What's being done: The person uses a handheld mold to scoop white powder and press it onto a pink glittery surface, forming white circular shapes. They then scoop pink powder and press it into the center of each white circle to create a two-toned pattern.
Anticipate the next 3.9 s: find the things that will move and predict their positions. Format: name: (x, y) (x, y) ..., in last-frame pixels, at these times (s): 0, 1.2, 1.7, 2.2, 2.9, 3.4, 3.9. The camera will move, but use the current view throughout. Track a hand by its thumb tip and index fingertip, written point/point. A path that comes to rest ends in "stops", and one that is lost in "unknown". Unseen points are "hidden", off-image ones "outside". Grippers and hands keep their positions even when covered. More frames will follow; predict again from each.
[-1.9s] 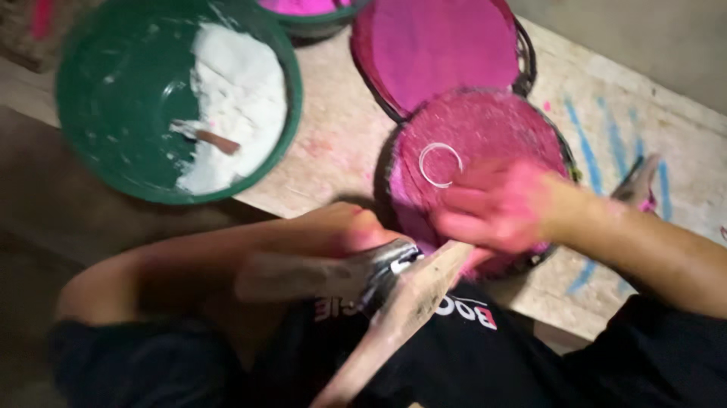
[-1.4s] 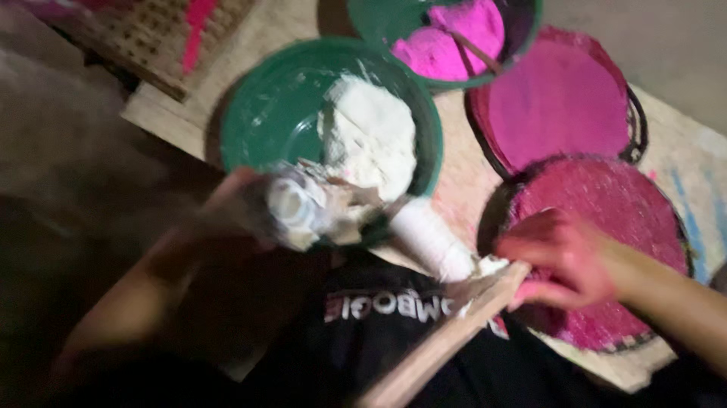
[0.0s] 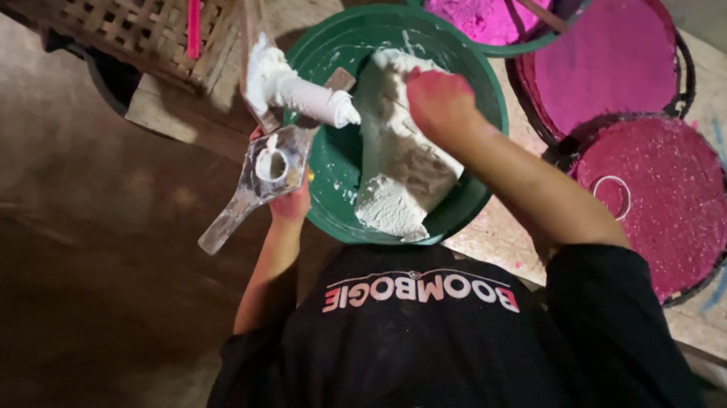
wooden mold with brass barrel: (270, 167) (348, 151) (334, 156) (285, 128) (267, 78) (252, 135) (539, 239)
wooden mold plunger: (278, 85) (400, 92) (395, 89) (315, 37) (312, 10) (239, 55) (694, 249)
wooden spatula for white dough: hidden (395, 138) (390, 149) (365, 93) (351, 129) (368, 184) (413, 177)
left hand: (305, 157)/(287, 132) (325, 130)/(350, 123) (347, 175)/(336, 128) (289, 111)/(271, 73) (309, 81)/(303, 63) (293, 155)/(304, 130) (551, 260)/(562, 229)
right hand: (415, 95)/(418, 82) (433, 155)/(406, 147) (433, 181)/(403, 153) (413, 156)/(382, 115) (379, 171)/(367, 143) (412, 192)/(403, 136) (612, 272)/(618, 314)

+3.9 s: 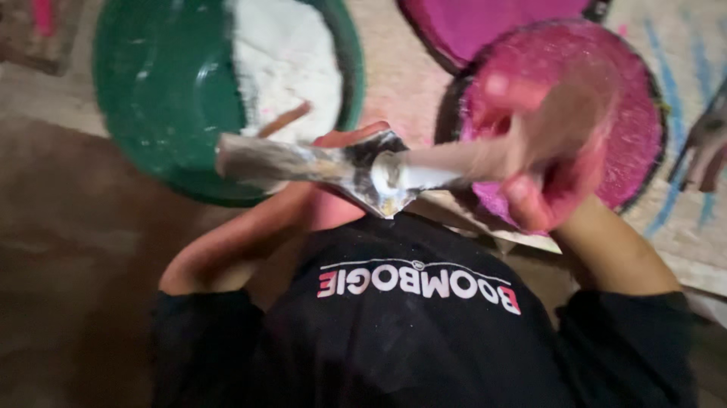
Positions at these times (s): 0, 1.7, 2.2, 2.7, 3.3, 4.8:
wooden mold with brass barrel: (377, 172) (554, 96) (553, 93) (555, 95) (697, 120) (587, 112)
wooden mold plunger: (517, 147) (592, 77) (589, 80) (587, 84) outside (635, 99)
thin white guide ring: (509, 118) (509, 118) (509, 118) (525, 110) (548, 100) (605, 69)
left hand: (394, 193)/(398, 156) (491, 21)/(519, 19) unknown
right hand: (453, 190)/(458, 234) (642, 89)/(609, 115) (625, 95)/(607, 129) (618, 104)/(599, 136) outside/(671, 157) (684, 121)/(605, 146)

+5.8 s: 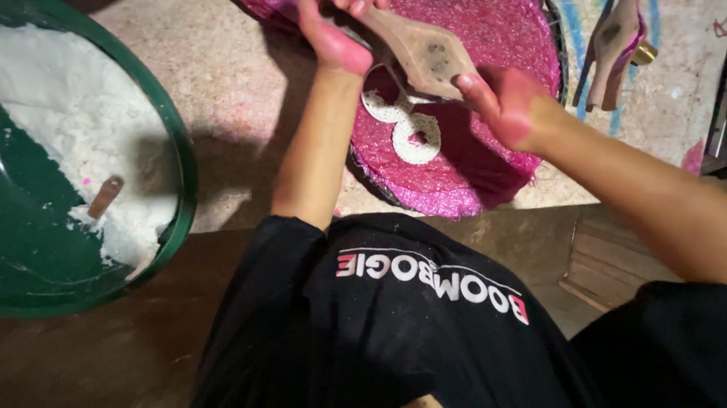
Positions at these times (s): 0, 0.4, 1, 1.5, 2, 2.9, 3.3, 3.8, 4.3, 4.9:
wooden mold with brass barrel: (398, 77) (381, 89) (539, 91) (574, 119) (539, 117) outside outside outside outside outside
wooden mold plunger: (432, 59) (412, 69) (582, 95) (617, 129) (581, 125) outside outside outside outside outside
wooden spatula for white dough: (104, 198) (104, 198) (104, 198) (104, 198) (104, 198) (104, 198) (104, 198) outside (129, 210) (58, 223)
thin white guide ring: (386, 95) (386, 95) (403, 83) (430, 22) (411, 33) (364, 38) stops
right hand: (460, 77)/(468, 94) (445, 90)/(448, 115) (600, 144)/(535, 138) (614, 181)/(545, 161) (560, 190)/(512, 173) outside/(323, 362) outside outside (49, 268)/(66, 232) (0, 280)/(5, 262)

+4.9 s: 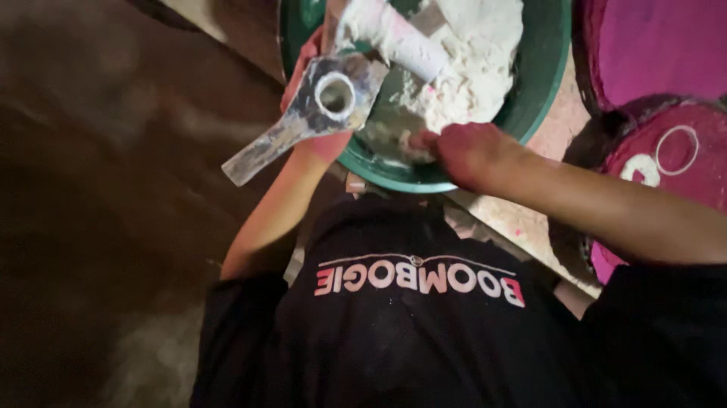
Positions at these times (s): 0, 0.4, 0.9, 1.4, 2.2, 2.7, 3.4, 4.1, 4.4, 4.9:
wooden mold with brass barrel: (333, 96) (339, 93) (335, 90) (333, 75) (371, 86) (347, 46) (349, 8) (480, 174) (612, 271) outside
wooden mold plunger: (375, 28) (378, 21) (374, 13) outside (460, 12) outside outside outside outside outside
wooden spatula for white dough: (420, 142) (408, 145) (403, 147) (468, 122) (427, 89) (451, 39) (401, 69) (425, 100) stops
left hand: (323, 60)/(331, 29) (309, 53)/(329, 28) (333, 66)/(327, 27) (346, 62)/(335, 8) (378, 65)/(396, 25) (379, 37)/outside (371, 14)/outside (503, 162)/(519, 162) (624, 270)/(639, 261) outside
right hand: (441, 160)/(429, 150) (443, 181)/(435, 162) (436, 186)/(429, 155) (530, 142)/(503, 125) (511, 139)/(500, 106) (507, 105)/(497, 49) (439, 118)/(432, 76) outside outside outside

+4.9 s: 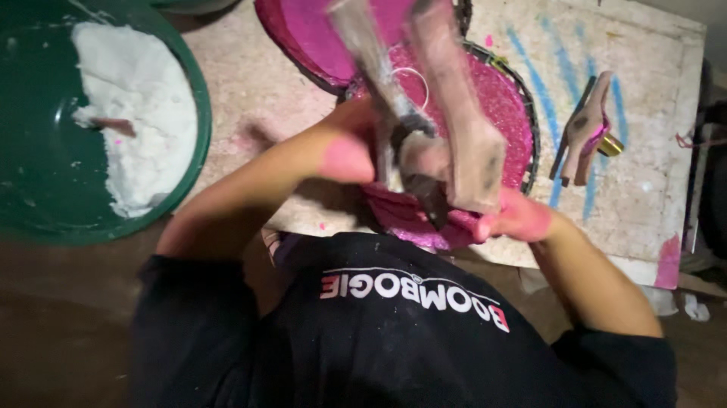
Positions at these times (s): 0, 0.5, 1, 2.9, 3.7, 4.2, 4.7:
wooden mold with brass barrel: (400, 142) (538, 132) (442, 148) (391, 122) (529, 145) (522, 140) (441, 109)
wooden mold plunger: (468, 142) (601, 169) (493, 145) (418, 111) (573, 160) (565, 156) (477, 97)
thin white guide ring: (409, 90) (409, 90) (409, 90) (409, 90) (404, 132) (424, 104) (431, 99)
round tray with glittery pink liner: (443, 142) (440, 142) (459, 128) (455, 115) stops
left hand: (394, 175)/(413, 140) (367, 91)/(366, 73) (371, 107)/(364, 79) unknown
right hand: (468, 227)/(440, 181) (529, 223)/(516, 164) (517, 188)/(452, 187) (442, 138)/(434, 160) (589, 194)/(524, 176) (576, 192)/(525, 180) (498, 120)/(486, 161)

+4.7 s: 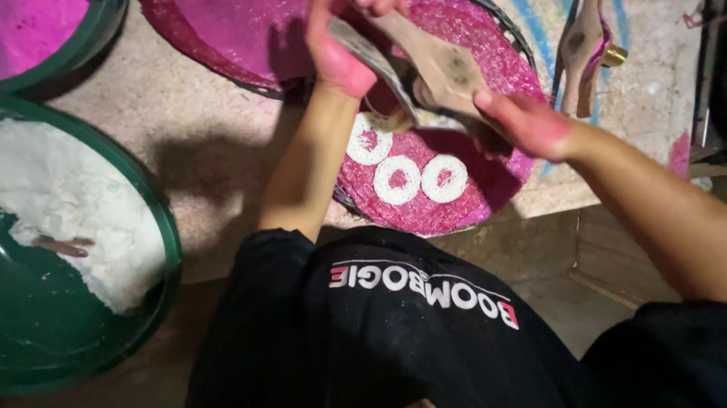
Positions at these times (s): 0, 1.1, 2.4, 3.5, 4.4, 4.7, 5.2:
wooden mold with brass barrel: (407, 100) (383, 82) (552, 138) (554, 134) outside outside outside
wooden mold plunger: (449, 74) (409, 66) (584, 150) (611, 106) outside outside outside
thin white guide ring: (384, 102) (384, 102) (371, 78) (406, 9) stops
left hand: outside/(355, 9) outside/(320, 14) (372, 102)/(372, 44) (439, 317)/(556, 169) (123, 374)/(107, 375) outside outside
right hand: (481, 94)/(475, 138) (437, 89)/(442, 107) (584, 193)/(528, 173) (582, 190)/(507, 224) outside outside outside

